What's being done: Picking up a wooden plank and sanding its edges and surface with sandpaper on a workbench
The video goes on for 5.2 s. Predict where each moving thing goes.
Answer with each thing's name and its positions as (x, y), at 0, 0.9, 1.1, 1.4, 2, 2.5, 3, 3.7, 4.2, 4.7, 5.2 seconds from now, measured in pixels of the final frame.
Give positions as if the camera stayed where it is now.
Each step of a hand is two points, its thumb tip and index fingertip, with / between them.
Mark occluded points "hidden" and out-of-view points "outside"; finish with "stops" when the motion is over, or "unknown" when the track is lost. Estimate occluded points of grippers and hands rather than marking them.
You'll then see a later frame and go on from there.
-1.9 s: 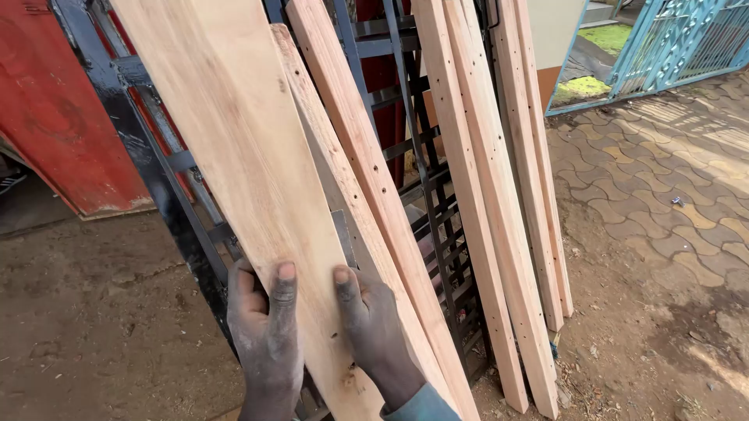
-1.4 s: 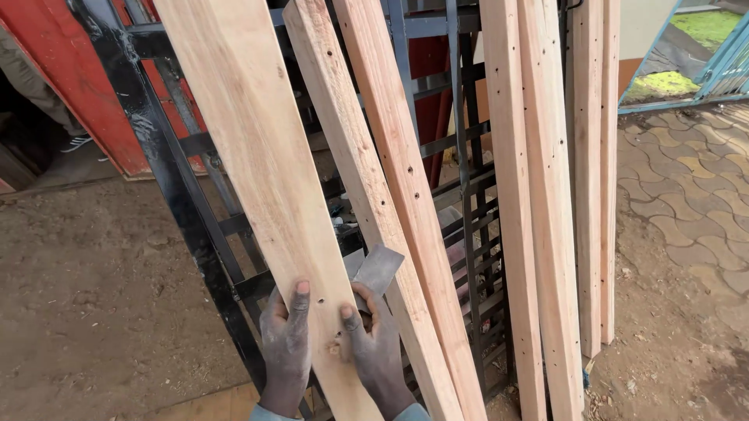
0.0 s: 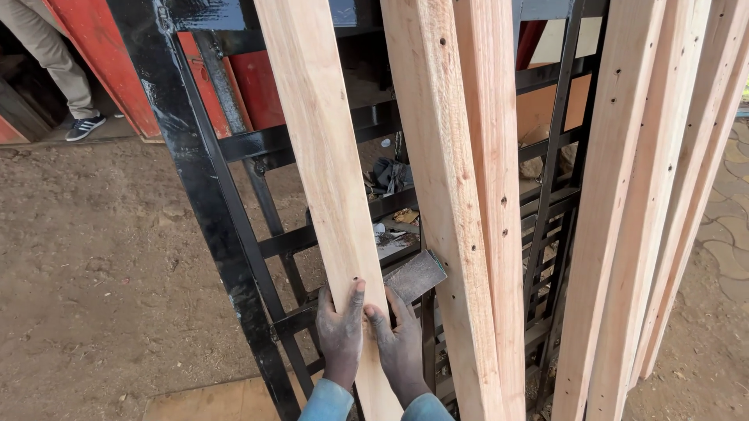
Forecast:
pale wooden plank: (339, 210) (326, 143) (328, 141) (329, 141) (331, 152) (334, 167) (334, 167) (334, 167) hidden hidden hidden
wooden plank with rough reddish edge: (454, 222) (454, 222) (454, 222) (454, 222) (454, 222) (454, 222) (444, 212) (560, 235) outside hidden hidden
dark sandpaper piece: (415, 277) (403, 237) (402, 235) (400, 235) (406, 242) (530, 263) (534, 283) outside outside hidden hidden
left hand: (361, 283)/(351, 279) (356, 238)/(348, 245) (360, 237)/(348, 241) (360, 238)/(347, 240) (353, 258)/(325, 251) (455, 247)/(402, 226) (487, 264)/(437, 248) (712, 393)/(628, 288) outside unknown
right hand: (370, 307)/(377, 285) (374, 259)/(362, 258) (375, 256)/(362, 267) (373, 257)/(361, 270) (377, 274)/(372, 262) (450, 280)/(500, 250) (455, 309)/(488, 277) (692, 415)/(669, 369) outside unknown

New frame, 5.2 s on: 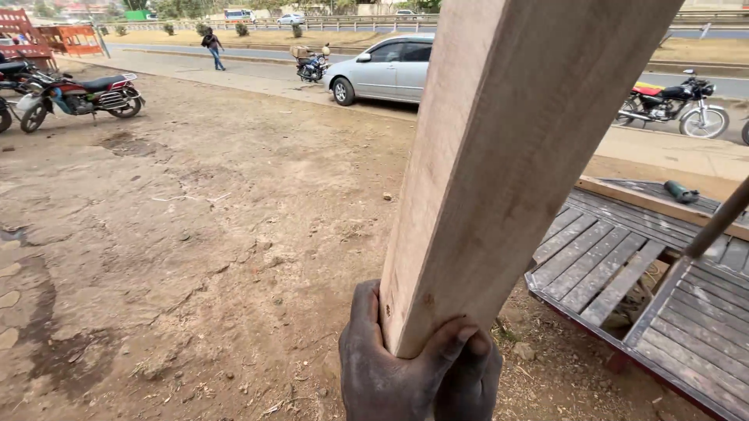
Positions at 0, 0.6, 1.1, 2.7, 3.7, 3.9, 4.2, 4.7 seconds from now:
wooden plank with rough reddish edge: (474, 228) outside outside outside (564, 260) (562, 260) (564, 256) (553, 272)
dark sandpaper piece: (466, 261) outside outside hidden (609, 277) (602, 274) (606, 270) (596, 285)
left hand: (470, 321)/(403, 317) outside outside outside/(729, 209) (572, 248)/(575, 268) (568, 245)/(568, 266) (572, 243)/(570, 261) (561, 253)/(557, 277)
right hand: (482, 342)/(447, 359) outside outside unknown

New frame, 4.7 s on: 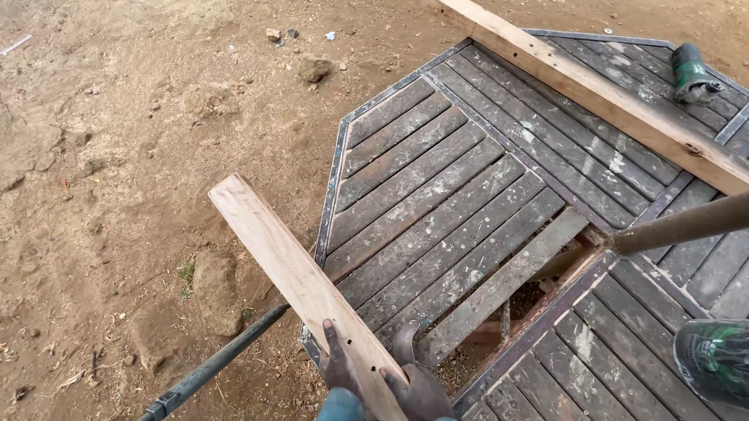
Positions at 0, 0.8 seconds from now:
wooden plank with rough reddish edge: (335, 322) (351, 320)
dark sandpaper piece: (405, 344) (432, 342)
left hand: (325, 322)/(333, 338) (338, 313)/(349, 334)
right hand: (382, 369)/(398, 372) (384, 417)/(421, 358)

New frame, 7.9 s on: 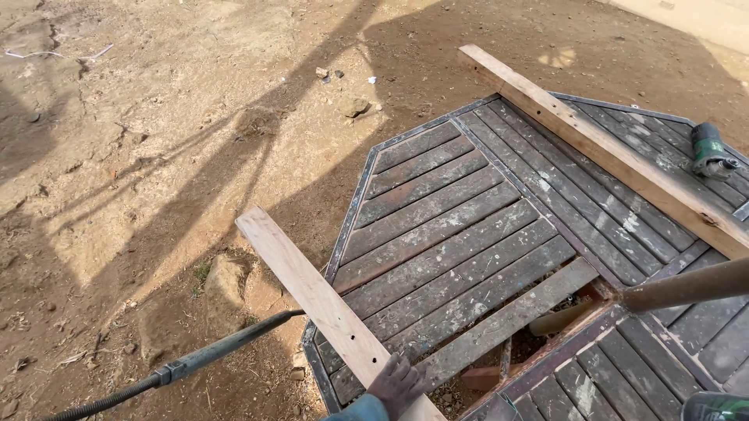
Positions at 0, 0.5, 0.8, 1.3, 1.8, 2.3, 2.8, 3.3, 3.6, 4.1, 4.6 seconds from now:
wooden plank with rough reddish edge: (349, 333) (344, 325) (341, 317) (341, 317) (348, 323) (341, 323) (342, 327) (341, 325) (342, 332) (348, 332) (330, 312)
dark sandpaper piece: hidden hidden (376, 359) (358, 357) (319, 311) (308, 288) (298, 267) (299, 263) (297, 262) (303, 272) (302, 272)
left hand: (412, 388)/(427, 368) (371, 389)/(383, 331) (379, 382)/(394, 337) (354, 349)/(360, 327) (312, 300)/(316, 281) (315, 265)/(308, 269) (294, 244)/(290, 239) (291, 227)/(287, 225) (290, 226)/(288, 218) (293, 235)/(292, 228) (295, 235)/(291, 228)

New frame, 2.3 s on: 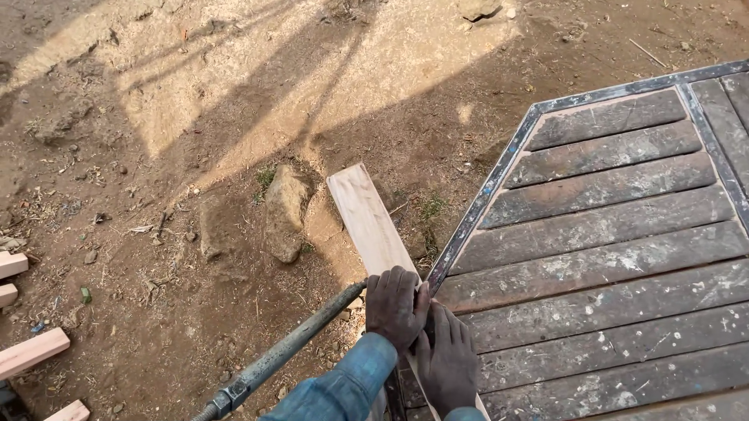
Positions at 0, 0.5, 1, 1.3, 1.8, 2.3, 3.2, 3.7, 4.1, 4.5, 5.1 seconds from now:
wooden plank with rough reddish edge: (428, 345) (425, 345) (425, 342) (424, 353) (429, 350) (415, 321) (397, 285) (395, 283) (396, 281) (395, 276) (397, 285)
dark sandpaper piece: (407, 309) (398, 273) (400, 267) (396, 259) (399, 273) (399, 273) (380, 228) (371, 221) (368, 203) (375, 194) (394, 243)
left hand: (426, 285)/(415, 287) (399, 237)/(395, 227) (400, 210)/(394, 205) (398, 206)/(397, 195) (399, 220)/(399, 209) (400, 220)/(397, 209) (375, 175)/(375, 165) (372, 168)/(376, 156) (365, 142)/(367, 148) (370, 141)/(373, 129) (397, 182)/(391, 176)
right hand: (420, 333)/(436, 304) (462, 354)/(455, 352) (460, 354)/(456, 349) (459, 357)/(455, 349) (455, 359)/(455, 347) (418, 314)/(432, 296) (397, 261)/(406, 240) (397, 262)/(407, 243) (395, 263)/(407, 244) (397, 263)/(406, 244) (402, 265)/(410, 245)

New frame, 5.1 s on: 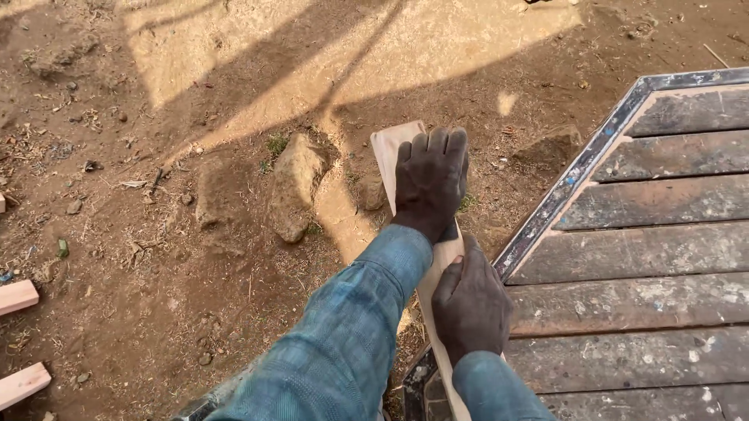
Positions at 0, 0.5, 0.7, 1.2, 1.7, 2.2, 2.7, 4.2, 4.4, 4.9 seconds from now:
wooden plank with rough reddish edge: (435, 287) (440, 285) (437, 269) (438, 272) (443, 274) (442, 273) (439, 270) (438, 261) (440, 261) (444, 267)
dark sandpaper piece: (448, 230) (441, 244) (419, 165) (424, 179) (439, 202) (445, 223) (450, 228) (447, 175) (444, 128) (454, 186)
left hand: (466, 148)/(458, 138) (446, 169)/(457, 155) (415, 92)/(425, 63) (430, 99)/(439, 88) (446, 124)/(451, 107) (458, 146)/(467, 132) (474, 150)/(481, 140) (462, 109)/(476, 93) (447, 66)/(457, 59) (471, 103)/(469, 116)

